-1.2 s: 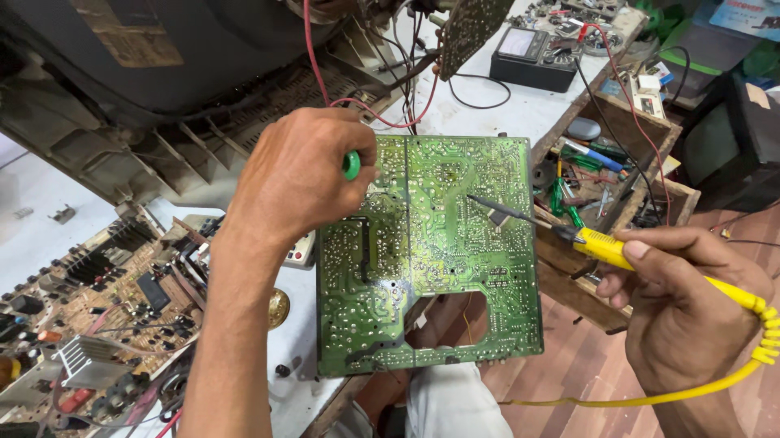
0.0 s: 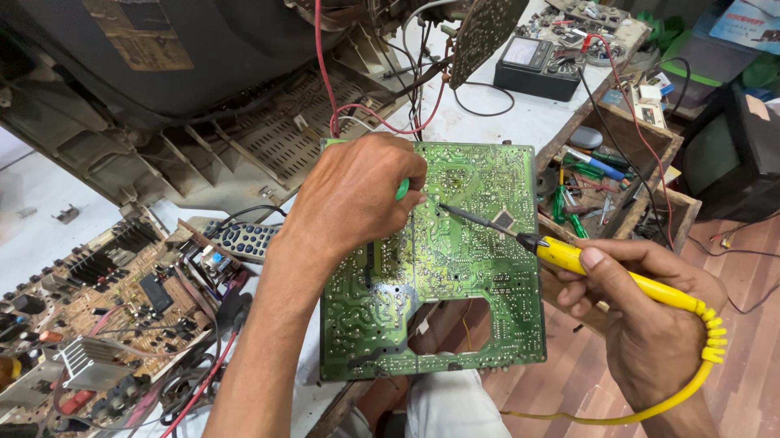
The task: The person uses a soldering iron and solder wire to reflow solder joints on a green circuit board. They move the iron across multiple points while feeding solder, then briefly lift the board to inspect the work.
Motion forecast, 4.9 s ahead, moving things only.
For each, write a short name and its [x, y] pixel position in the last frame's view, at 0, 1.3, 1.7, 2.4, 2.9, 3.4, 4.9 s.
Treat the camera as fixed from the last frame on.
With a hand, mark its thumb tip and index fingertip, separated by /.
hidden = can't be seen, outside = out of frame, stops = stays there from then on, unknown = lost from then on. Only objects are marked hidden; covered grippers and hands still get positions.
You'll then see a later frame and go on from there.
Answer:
yellow soldering iron: [564, 255] [559, 257] [555, 259] [554, 259] [551, 260] [564, 255] [547, 249]
green solder wire spool: [401, 189] [403, 190] [404, 190] [403, 191] [402, 190] [369, 176] [355, 159]
left hand: [412, 198]/[408, 188] [410, 199]/[408, 188] [410, 201]/[408, 188] [412, 202]/[410, 188] [409, 198]/[407, 187] [383, 186]/[376, 176] [357, 170]/[361, 160]
right hand: [593, 256]/[583, 250] [582, 268]/[577, 253] [578, 272]/[574, 256] [572, 275]/[572, 259] [567, 280]/[567, 261] [582, 276]/[587, 256] [571, 270]/[569, 251]

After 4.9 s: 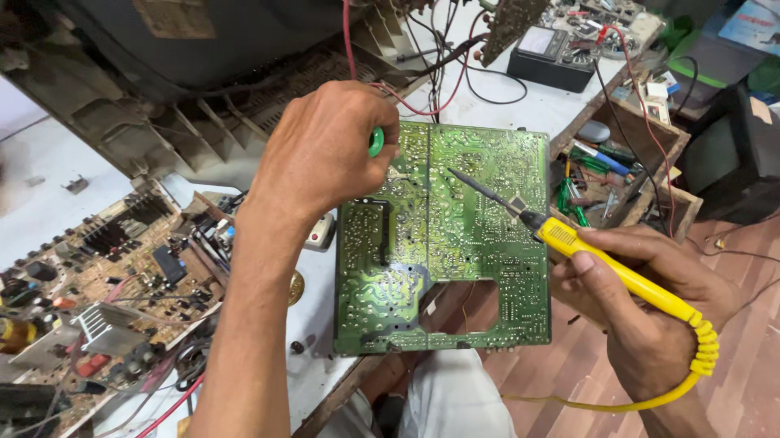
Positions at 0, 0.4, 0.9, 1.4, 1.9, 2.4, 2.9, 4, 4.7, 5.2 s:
yellow soldering iron: [562, 237] [617, 235] [580, 258] [629, 217] [591, 225] [548, 233] [528, 231] [515, 228] stops
green solder wire spool: [375, 141] [341, 131] [254, 134] [253, 142] [289, 144] [352, 149] [376, 153] [381, 161] [382, 160] [373, 155]
left hand: [378, 152]/[381, 142] [354, 133]/[356, 124] [298, 146]/[298, 127] [291, 155]/[285, 137] [326, 147]/[322, 130] [378, 147]/[379, 136] [394, 145]/[393, 136] [396, 151]/[394, 143] [396, 150]/[395, 141] [391, 145]/[387, 137]
right hand: [584, 257]/[583, 240] [656, 249]/[650, 247] [629, 244]/[627, 253] [669, 232]/[653, 228] [621, 239]/[610, 233] [568, 249]/[567, 233] [543, 252]/[548, 229] [530, 247]/[532, 223] stops

